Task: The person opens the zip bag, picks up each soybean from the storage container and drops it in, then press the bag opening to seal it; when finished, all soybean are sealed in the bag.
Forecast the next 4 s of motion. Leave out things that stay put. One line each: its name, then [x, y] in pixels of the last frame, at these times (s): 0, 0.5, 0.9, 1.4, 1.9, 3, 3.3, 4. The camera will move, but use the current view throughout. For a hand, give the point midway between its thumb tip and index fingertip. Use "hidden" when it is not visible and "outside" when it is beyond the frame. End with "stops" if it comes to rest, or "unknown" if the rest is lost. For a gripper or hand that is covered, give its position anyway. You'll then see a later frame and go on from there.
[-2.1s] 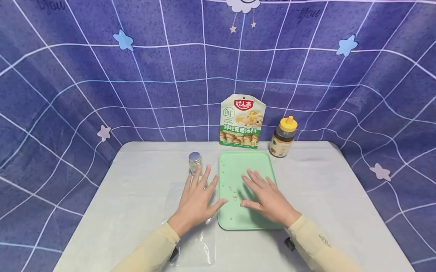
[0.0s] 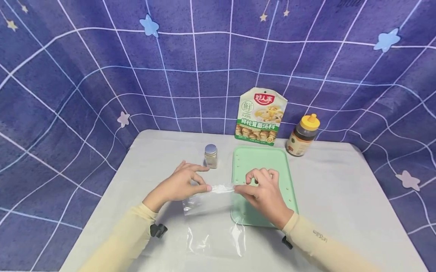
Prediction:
left hand: [204, 191] [208, 195] [209, 195] [214, 195] [215, 194] [212, 192] stops
right hand: [231, 191] [231, 193] [228, 197] [221, 196] [221, 196] [230, 196] [232, 200] [227, 199]

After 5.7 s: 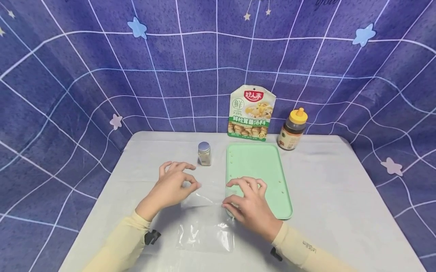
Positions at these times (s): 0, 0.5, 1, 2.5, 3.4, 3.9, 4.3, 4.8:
small yellow soybean: [281, 192] [281, 192] [281, 192] [279, 190] [216, 188] hidden hidden hidden
right hand: [220, 206] [217, 210] [229, 198] [276, 190] [214, 189] [249, 172] [275, 178] [273, 180]

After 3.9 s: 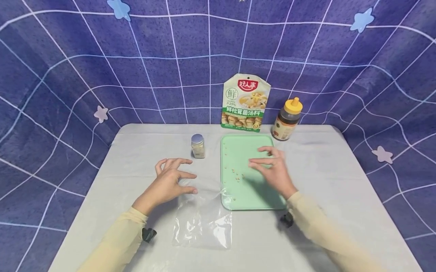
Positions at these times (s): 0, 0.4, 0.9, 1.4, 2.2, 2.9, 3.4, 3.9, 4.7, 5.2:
small yellow soybean: [274, 171] [273, 170] [271, 172] [212, 182] hidden hidden hidden hidden hidden hidden
small yellow soybean: [234, 199] [234, 199] [234, 199] [234, 199] [234, 197] [233, 196] [206, 181] hidden hidden hidden
small yellow soybean: [243, 178] [243, 178] [243, 178] hidden hidden hidden hidden hidden [242, 179] [218, 179]
right hand: [244, 165] [270, 170] [268, 172] [210, 182] [232, 195] [228, 194] [202, 182] [235, 168] [238, 179] [214, 180]

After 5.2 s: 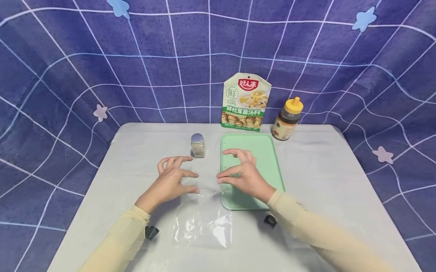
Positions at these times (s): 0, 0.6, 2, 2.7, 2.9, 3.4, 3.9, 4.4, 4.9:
small yellow soybean: hidden hidden hidden [237, 179] [237, 178] [231, 171] [215, 174] hidden hidden
right hand: [214, 180] [234, 164] [204, 179] [234, 174] [234, 177] [226, 172] [212, 174] [233, 181] [232, 182]

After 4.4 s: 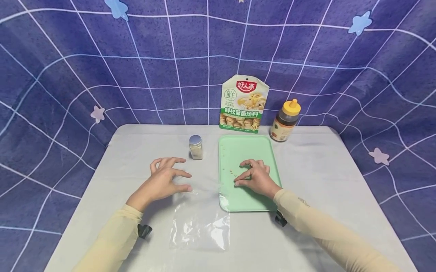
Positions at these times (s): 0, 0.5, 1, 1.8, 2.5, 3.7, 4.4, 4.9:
small yellow soybean: [234, 183] [233, 183] [226, 173] hidden hidden hidden hidden hidden
small yellow soybean: hidden hidden hidden hidden hidden [230, 171] [229, 172] [202, 179]
right hand: [231, 182] [230, 183] [221, 175] [218, 173] [218, 184] [232, 166] [226, 173] [199, 179]

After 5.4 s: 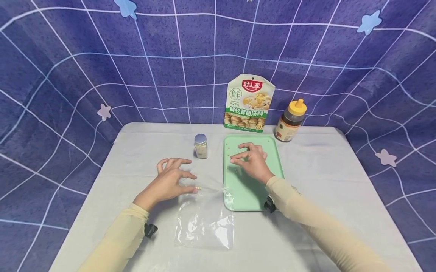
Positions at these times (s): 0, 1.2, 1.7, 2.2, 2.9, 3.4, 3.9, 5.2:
small yellow soybean: hidden [233, 173] [234, 173] [206, 178] hidden hidden hidden hidden
small yellow soybean: hidden hidden hidden hidden [240, 173] [239, 171] [222, 167] hidden
right hand: [226, 161] [228, 172] [230, 171] [203, 178] [237, 163] [235, 170] [219, 169] [223, 168]

